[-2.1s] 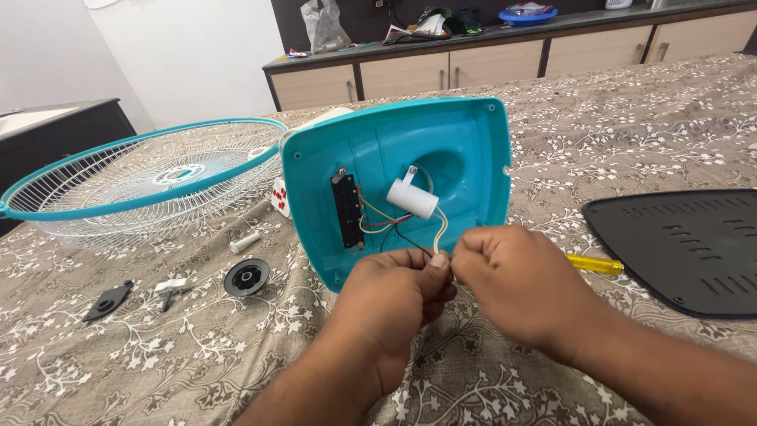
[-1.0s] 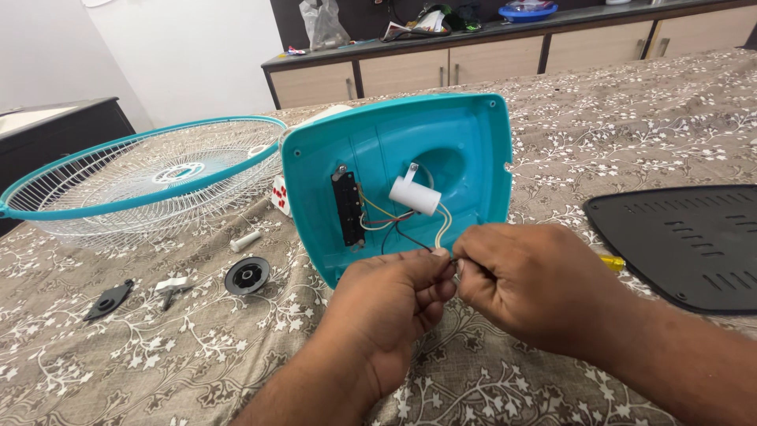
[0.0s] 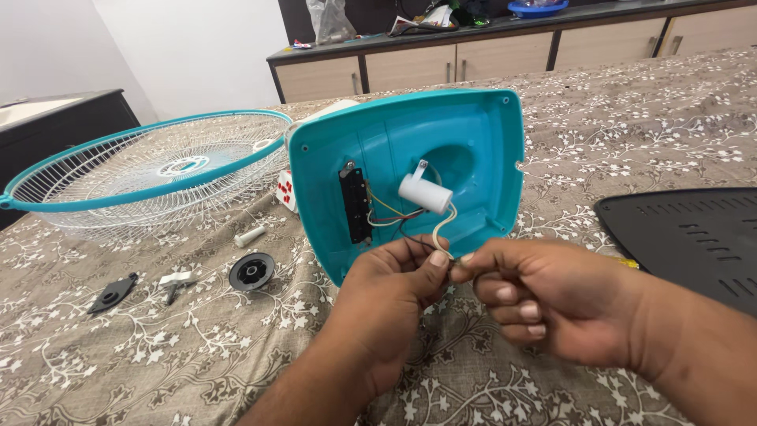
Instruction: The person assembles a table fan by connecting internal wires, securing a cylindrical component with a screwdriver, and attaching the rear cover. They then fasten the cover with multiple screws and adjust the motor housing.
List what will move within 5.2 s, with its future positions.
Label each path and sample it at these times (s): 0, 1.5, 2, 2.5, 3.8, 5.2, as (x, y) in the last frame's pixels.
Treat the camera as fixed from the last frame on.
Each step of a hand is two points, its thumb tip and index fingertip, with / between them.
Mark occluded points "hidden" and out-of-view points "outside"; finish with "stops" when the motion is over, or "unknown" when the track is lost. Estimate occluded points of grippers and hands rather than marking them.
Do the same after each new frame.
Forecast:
bunch of thin wires: (438, 238) (435, 236) (441, 237) (440, 241) (445, 224) (431, 229)
left hand: (445, 253)/(452, 254) (439, 249)/(443, 252) (447, 257)/(448, 260) (442, 263)/(414, 255) (320, 272)/(311, 276) (454, 313)/(419, 243)
right hand: (473, 264)/(468, 280) (456, 263)/(450, 253) (460, 260)/(460, 269) (442, 261)/(450, 283) (439, 231)/(439, 243) (658, 314)/(693, 258)

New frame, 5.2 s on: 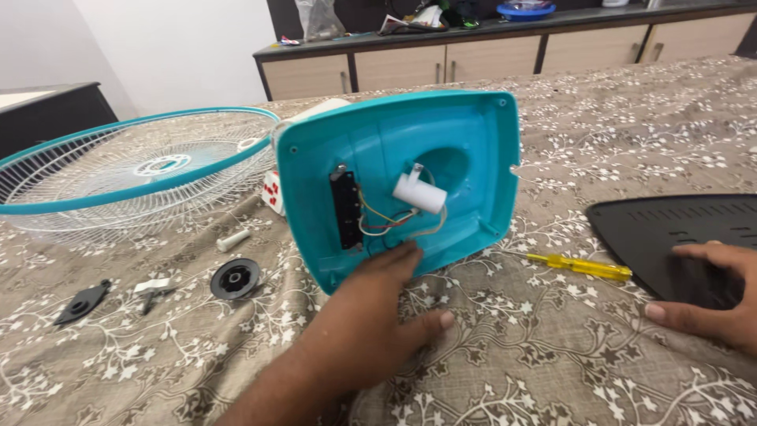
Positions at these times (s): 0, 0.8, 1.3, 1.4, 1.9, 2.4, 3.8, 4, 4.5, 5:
black vented base cover: (684, 240) (719, 278) outside outside outside (614, 411) (415, 211) (400, 201) (406, 194) (407, 194)
teal table fan body: (399, 187) (399, 187) (399, 187) (399, 187) (399, 187) (399, 187) (399, 187) (399, 187) (446, 147) (500, 101)
left hand: (447, 322)/(411, 248) (518, 387)/(505, 331) outside/(544, 360) outside/(552, 359) (561, 421)/(517, 251) outside/(420, 362) (333, 247)/(292, 212) (325, 227)/(250, 165) (340, 200)/(332, 193) (341, 205)/(331, 190)
right hand: (647, 319)/(680, 262) (702, 328)/(675, 288) (754, 335)/(714, 300) outside/(718, 301) (747, 322)/(709, 299) (658, 302)/(627, 306) (507, 218)/(544, 209) (492, 222)/(542, 182) (485, 151)/(468, 160) (491, 159)/(470, 151)

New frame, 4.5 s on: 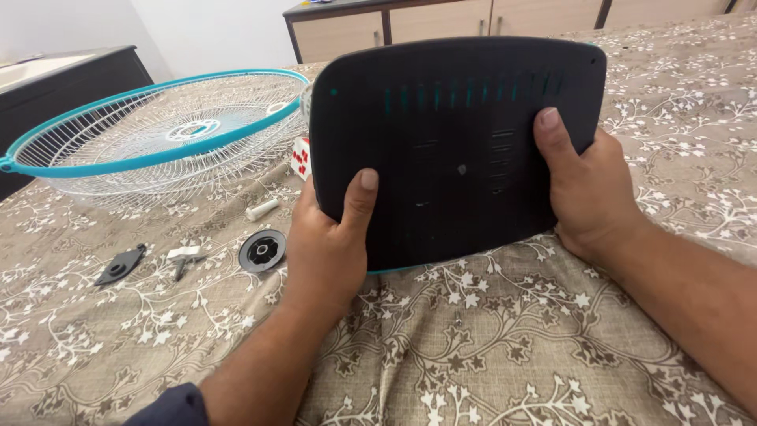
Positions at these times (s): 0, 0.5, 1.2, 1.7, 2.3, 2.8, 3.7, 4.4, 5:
teal table fan body: (505, 110) (581, 45) (402, 41) (449, 43) (448, 38) (452, 40) (448, 37) (443, 45) (430, 42)
left hand: (373, 170)/(363, 162) (374, 175)/(362, 159) (369, 78)/(367, 102) (371, 95)/(360, 112) (395, 165)/(349, 159) (388, 169)/(352, 168) (385, 211)/(345, 196) (333, 4)/(345, 93) (399, 44)/(345, 96)
right hand: (548, 114)/(521, 126) (556, 123)/(527, 115) (556, 52)/(532, 44) (540, 40)/(543, 71) (551, 114)/(531, 147) (567, 120)/(534, 145) (548, 119)/(553, 176) outside/(563, 64) (461, 30)/(498, 35)

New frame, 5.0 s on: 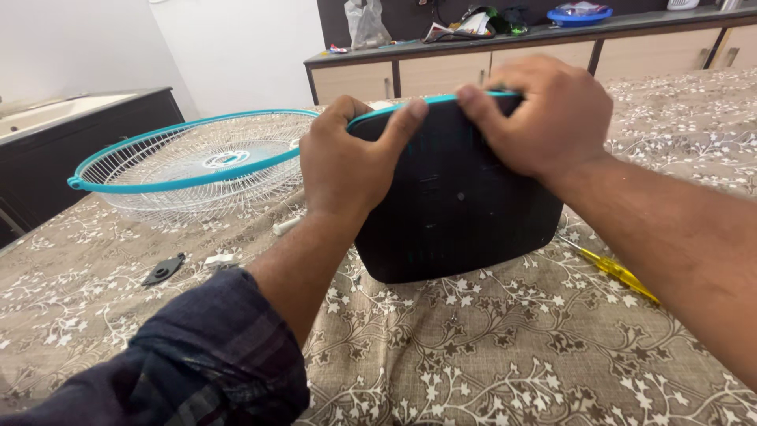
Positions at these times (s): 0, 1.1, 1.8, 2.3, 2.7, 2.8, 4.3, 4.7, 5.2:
teal table fan body: (440, 101) (461, 103) (460, 97) (454, 96) (453, 100) (453, 100) (453, 100) (453, 100) (461, 98)
left hand: (418, 102)/(375, 136) (421, 206)/(395, 205) (423, 253)/(372, 200) (418, 257)/(378, 189) (365, 282)/(339, 217) (347, 278)/(322, 216) (228, 292)/(202, 282) (320, 145)/(389, 188) (375, 195)/(403, 211)
right hand: (463, 94)/(491, 96) (523, 135)/(528, 163) (496, 239)/(559, 160) (489, 239)/(562, 165) (501, 190)/(581, 124) (500, 189)/(557, 134) (490, 258)/(480, 251) (544, 286)/(542, 275) (537, 254)/(537, 247)

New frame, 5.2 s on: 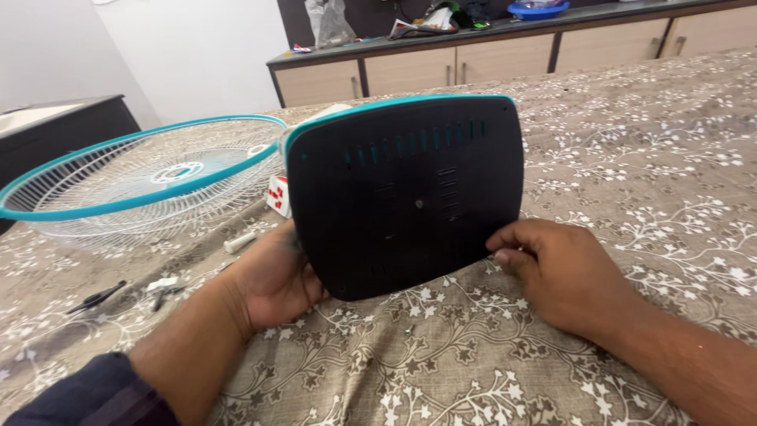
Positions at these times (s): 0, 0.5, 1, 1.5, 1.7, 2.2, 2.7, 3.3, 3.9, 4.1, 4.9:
small silver screw: hidden (482, 265) (420, 293) (417, 320) (432, 262) (494, 124) (506, 109) (504, 98) (505, 104) stops
left hand: (323, 207)/(354, 220) (292, 244)/(320, 257) (385, 324)/(383, 328) (408, 322)/(411, 337) (361, 276)/(359, 279) (351, 251)/(333, 235) (355, 246)/(344, 240) (355, 246)/(343, 236) (358, 250)/(344, 237) (365, 254)/(343, 230) (365, 251)/(345, 228)
right hand: (492, 254)/(493, 246) (481, 266)/(490, 263) (416, 294)/(428, 308) (414, 323)/(410, 318) (451, 270)/(445, 269) (502, 132)/(500, 126) (511, 111)/(510, 111) (503, 107)/(505, 106) (500, 145)/(503, 144) (479, 155)/(491, 132) (494, 98)/(511, 100)

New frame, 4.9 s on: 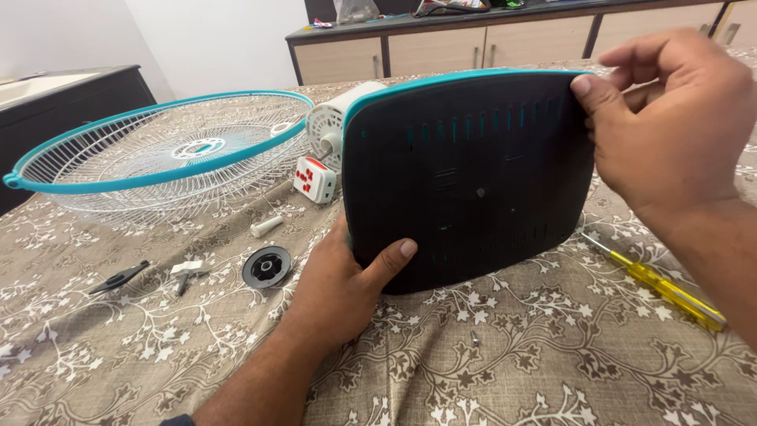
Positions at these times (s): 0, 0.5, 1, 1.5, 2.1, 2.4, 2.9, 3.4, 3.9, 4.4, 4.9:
black vented base cover: (475, 186) (474, 184) (460, 185) (500, 193) (479, 184) (481, 185) (482, 186) (478, 190) (473, 184) (473, 186) (481, 176)
yellow screwdriver: (658, 283) (658, 283) (643, 279) (705, 89) (725, 84) (725, 81) (685, 80) (658, 81) (629, 88) (691, 90) (725, 111)
teal table fan body: (455, 76) (456, 72) (445, 74) (530, 60) (413, 77) (413, 77) (416, 78) (413, 83) (408, 78) (405, 79) (461, 55)
left hand: (412, 242)/(385, 214) (412, 242)/(382, 212) (388, 239)/(340, 199) (551, 95)/(503, 25) (598, 109)/(559, 73) (598, 104)/(556, 79) (602, 103)/(558, 90) (582, 117)/(548, 100) (575, 118)/(543, 101) (583, 113)/(550, 88) (398, 161)/(310, 115)
right hand: (580, 73)/(600, 77) (564, 76)/(602, 93) (626, 288)/(643, 259) (724, 113)/(709, 88) (689, 108)/(674, 82) (702, 104)/(683, 85) (679, 83)/(675, 77) (679, 78)/(704, 67) (655, 86)/(667, 78) (691, 97)/(720, 94) (637, 148)/(672, 157)

